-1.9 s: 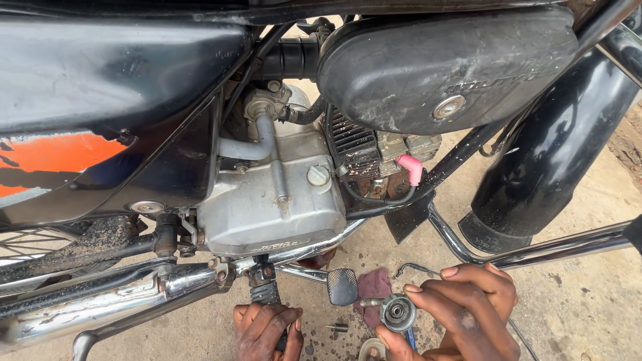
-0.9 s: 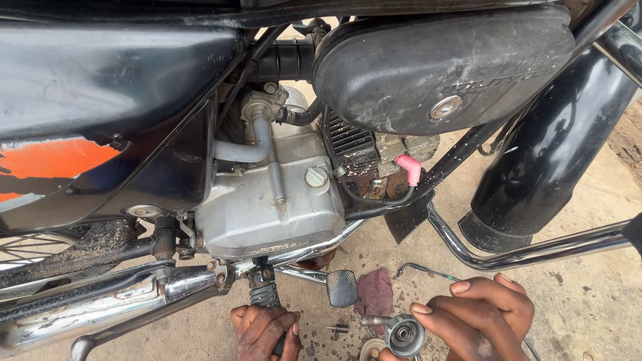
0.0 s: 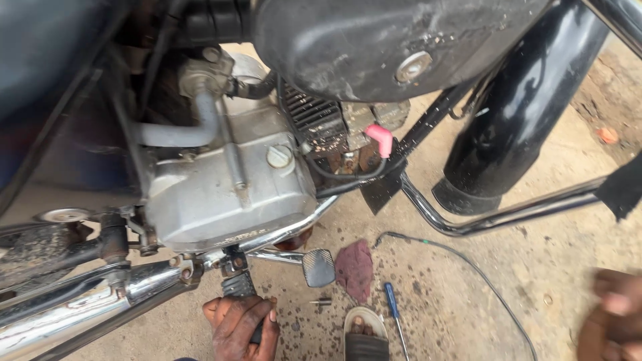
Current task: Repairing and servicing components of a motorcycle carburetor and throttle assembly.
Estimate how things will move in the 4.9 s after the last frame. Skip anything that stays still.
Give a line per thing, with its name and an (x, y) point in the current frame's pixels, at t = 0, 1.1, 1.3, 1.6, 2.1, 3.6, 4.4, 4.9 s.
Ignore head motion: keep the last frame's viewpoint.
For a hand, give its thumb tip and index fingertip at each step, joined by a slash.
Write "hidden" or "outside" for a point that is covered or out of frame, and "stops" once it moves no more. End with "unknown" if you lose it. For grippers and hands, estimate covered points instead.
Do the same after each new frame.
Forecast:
round metal carburetor cap with elbow tube: (525, 333) (414, 338) (423, 337) (423, 335) (413, 318) (244, 160) (249, 178) (248, 181)
left hand: (273, 312)/(271, 302) (274, 309)/(274, 300) (275, 308)/(275, 298) (274, 307)/(275, 298) (279, 307)/(278, 299) (251, 172)/(244, 128) (244, 189)/(256, 142) (250, 194)/(263, 157)
right hand: (455, 302)/(463, 289) (418, 327)/(429, 317) (436, 315)/(439, 316) (420, 321)/(436, 311) (401, 318)/(425, 295) (292, 80)/outside (279, 49)/outside (393, 133)/(380, 90)

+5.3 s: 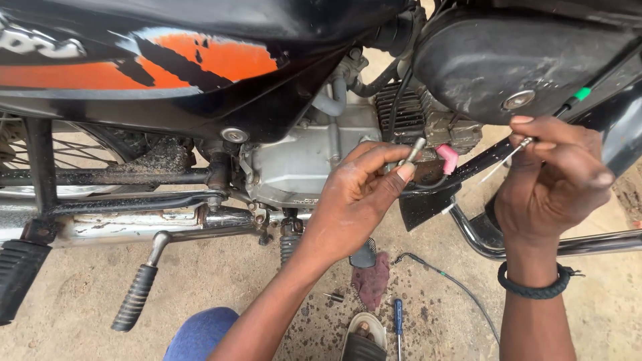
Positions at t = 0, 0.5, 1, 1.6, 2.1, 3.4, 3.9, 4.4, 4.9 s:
round metal carburetor cap with elbow tube: (404, 167) (405, 181) (403, 196) (404, 199) (417, 192) (432, 201) (448, 183) (476, 169) (490, 162)
black throttle cable with bright green band: (567, 105) (547, 113) (552, 108) (557, 109) (557, 106) (571, 100) (576, 97) (566, 98) (559, 96)
left hand: (411, 171)/(415, 154) (405, 183)/(419, 166) (402, 198)/(417, 186) (400, 202)/(414, 191) (421, 193)/(427, 183) (435, 181)/(450, 189) (453, 154)/(472, 172) (485, 142)/(495, 153) (492, 134)/(497, 149)
right hand: (511, 129)/(515, 137) (507, 135)/(529, 126) (514, 138)/(523, 132) (515, 137)/(527, 132) (512, 140)/(524, 132) (488, 155)/(532, 126) (543, 139)/(535, 123) (547, 124)/(520, 135) (532, 119)/(509, 127)

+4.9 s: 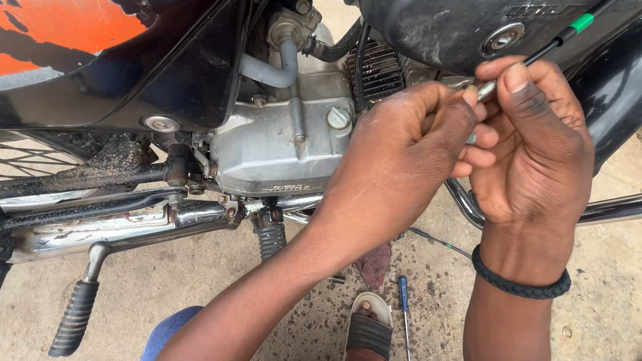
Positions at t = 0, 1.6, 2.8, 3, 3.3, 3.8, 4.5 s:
round metal carburetor cap with elbow tube: (471, 137) hidden (530, 142) (534, 151) (548, 175) (556, 175) (553, 166)
metal coil spring: hidden hidden (485, 312) (474, 288) (507, 255) (527, 242) (529, 236)
left hand: (469, 102)/(481, 120) (326, 142)/(362, 132) (504, 106)/(541, 109) (512, 118)/(560, 124) (523, 139)/(563, 142) (532, 142)/(571, 140) (533, 132)/(566, 138)
right hand: (523, 78)/(495, 92) (350, 278)/(354, 262) outside/(490, 321) (463, 355)/(482, 291) (502, 331)/(526, 257) (536, 304)/(551, 243) (511, 267)/(549, 274)

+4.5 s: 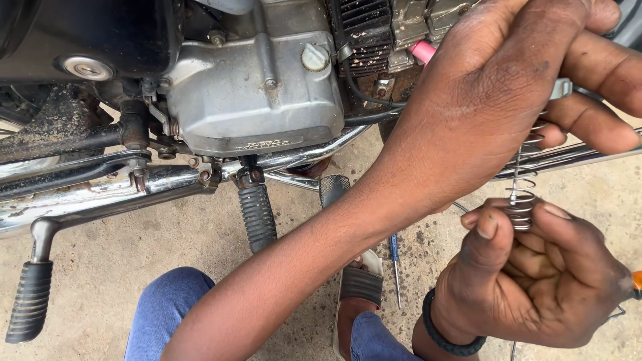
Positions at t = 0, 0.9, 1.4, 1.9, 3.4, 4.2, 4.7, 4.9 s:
round metal carburetor cap with elbow tube: (560, 88) (577, 103) (503, 108) (479, 123) (542, 13) (547, 33) (522, 44) (529, 25)
black throttle cable with bright green band: hidden hidden (579, 29) (555, 16) outside outside outside outside
metal coil spring: (524, 180) (528, 181) (488, 134) (478, 172) hidden hidden hidden hidden
cylindrical throttle slide with needle: (325, 245) (325, 245) (325, 245) (325, 245) (325, 245) (386, 226) (619, 135) outside
left hand: (537, 41)/(577, 51) (567, 52)/(581, 78) (506, 235)/(557, 146) (472, 207)/(522, 171) (493, 136)/(517, 120) (506, 159)/(514, 140) (481, 157)/(499, 138) (483, 152)/(509, 134)
right hand: (501, 218)/(544, 222) (514, 180)/(545, 181) (494, 214)/(496, 185) (516, 176)/(484, 196) (315, 267)/(321, 239) (387, 222)/(373, 221) (592, 142)/(506, 123) (603, 131)/(524, 84)

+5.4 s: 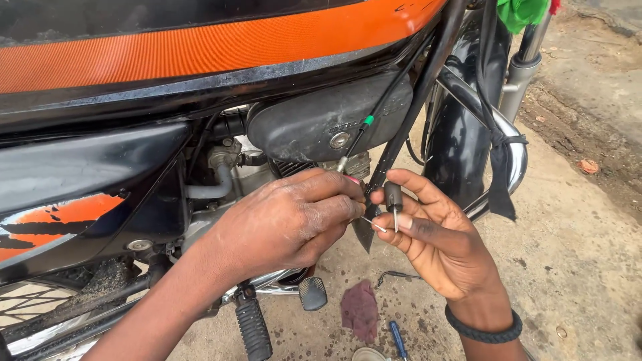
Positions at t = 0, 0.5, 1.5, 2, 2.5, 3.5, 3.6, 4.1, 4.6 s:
round metal carburetor cap with elbow tube: (342, 166) (343, 163) (342, 161) (342, 158) (345, 158) (328, 188) (330, 193) (310, 150) (278, 107)
black throttle cable with bright green band: (363, 129) (365, 128) (362, 125) (361, 126) (360, 126) (364, 118) (365, 123) (367, 90) hidden
metal coil spring: hidden hidden hidden hidden hidden (320, 210) (319, 208) (288, 155) (261, 107)
cylindrical throttle slide with needle: (393, 197) (388, 206) (387, 211) (393, 215) (398, 212) (304, 231) hidden hidden hidden
left hand: (347, 226)/(353, 214) (351, 224)/(359, 212) (355, 222)/(362, 210) (362, 219)/(369, 197) (360, 220)/(371, 200) (321, 208)/(337, 185) (315, 219)/(335, 192) (276, 173)/(274, 143) (265, 124)/(259, 110)
right hand: (406, 216)/(388, 175) (398, 218)/(392, 194) (373, 224)/(407, 205) (385, 227)/(419, 211) (391, 222)/(426, 209) (357, 179)/(339, 167) (356, 176)/(320, 172) (319, 137)/(316, 134) (277, 131)/(293, 109)

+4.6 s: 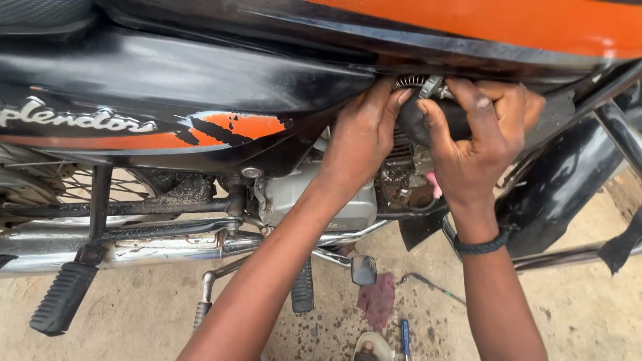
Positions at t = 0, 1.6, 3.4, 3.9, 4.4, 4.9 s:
left hand: (402, 99)/(399, 84) (392, 88)/(404, 85) unknown
right hand: (417, 111)/(446, 94) (428, 132)/(454, 112) outside outside outside (535, 318)/(545, 302)

